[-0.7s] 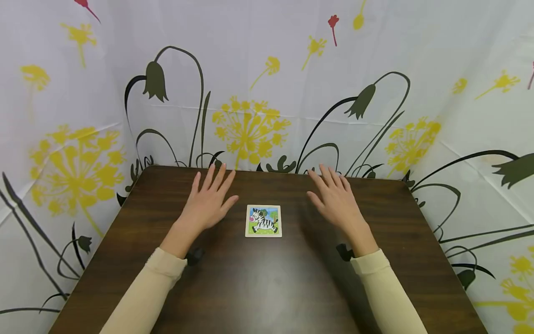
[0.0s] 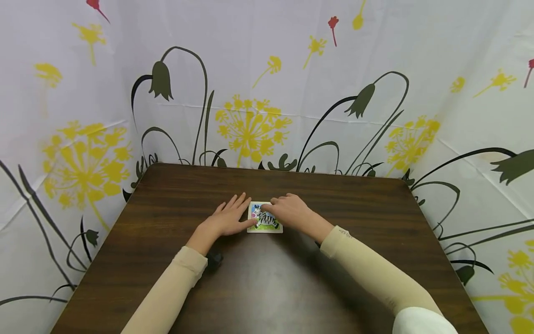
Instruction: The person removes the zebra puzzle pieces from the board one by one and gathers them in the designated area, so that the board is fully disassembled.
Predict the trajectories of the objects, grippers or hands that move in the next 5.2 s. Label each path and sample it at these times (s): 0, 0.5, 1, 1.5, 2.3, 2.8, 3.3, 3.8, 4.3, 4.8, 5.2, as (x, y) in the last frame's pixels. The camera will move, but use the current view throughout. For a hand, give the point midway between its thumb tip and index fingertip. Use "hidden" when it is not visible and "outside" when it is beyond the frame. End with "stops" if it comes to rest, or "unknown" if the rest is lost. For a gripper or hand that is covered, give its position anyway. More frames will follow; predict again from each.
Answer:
blue puzzle piece with zebra ears: (256, 208) (256, 209) (257, 209) (257, 209) (258, 207) (257, 207) (256, 206) (256, 207) (262, 208) (286, 205) (294, 206)
right hand: (257, 210) (249, 206) (247, 204) (245, 205) (244, 208) (246, 208) (247, 207) (247, 203) (255, 203) (279, 200) (289, 200)

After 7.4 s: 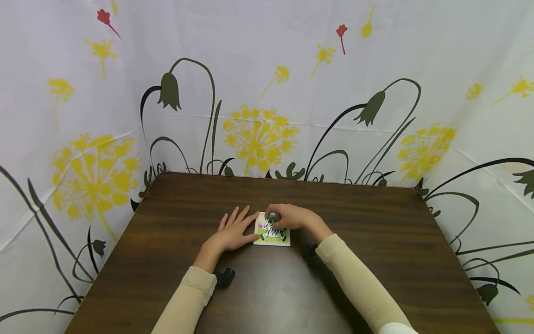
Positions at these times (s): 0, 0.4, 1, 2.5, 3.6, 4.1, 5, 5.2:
blue puzzle piece with green tree: (273, 219) (272, 218) (272, 218) (272, 218) (308, 208) (320, 213) stops
right hand: (259, 222) (258, 221) (258, 221) (258, 220) (301, 205) (310, 208) (310, 215) (309, 213)

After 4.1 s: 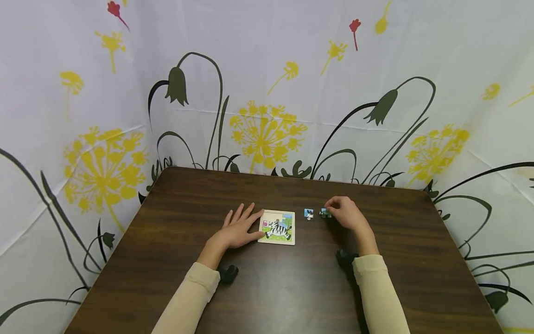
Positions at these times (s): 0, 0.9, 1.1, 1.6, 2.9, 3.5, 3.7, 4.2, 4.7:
blue and green corner puzzle piece: (287, 219) (287, 219) (287, 219) (287, 219) (287, 216) (286, 212) (288, 210) (304, 206) (330, 198)
right hand: (315, 208) (315, 214) (315, 212) (281, 217) (272, 222) (272, 213) (275, 210) (289, 207) (316, 200)

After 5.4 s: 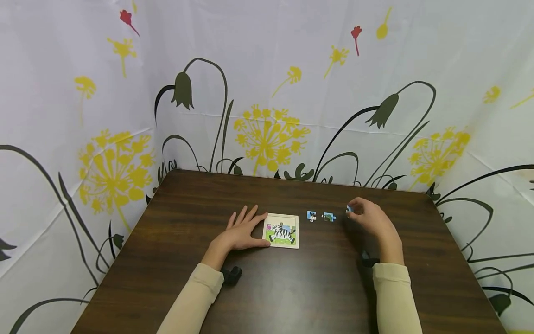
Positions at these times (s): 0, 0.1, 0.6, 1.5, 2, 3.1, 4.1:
right hand: (336, 209) (335, 214) (334, 217) (336, 218) (319, 207) (258, 229) (259, 226)

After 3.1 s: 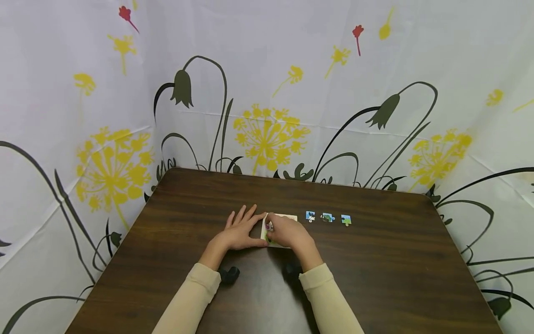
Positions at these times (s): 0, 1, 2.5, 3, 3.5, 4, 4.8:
puzzle piece with pink zebra muzzle: (270, 226) (270, 223) (305, 223) (312, 230) (312, 232) (311, 231) hidden
right hand: (257, 229) (258, 226) (290, 218) (300, 229) (302, 232) (303, 231) (295, 229)

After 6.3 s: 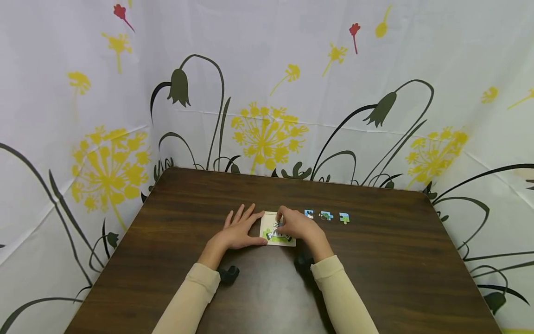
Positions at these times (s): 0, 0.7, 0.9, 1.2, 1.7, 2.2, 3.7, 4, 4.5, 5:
puzzle piece with zebra stripes: (277, 227) (277, 227) (277, 227) (277, 226) (275, 225) (277, 223) (329, 231) stops
right hand: (266, 224) (267, 225) (267, 225) (268, 225) (266, 220) (265, 220) (320, 225) (319, 230) stops

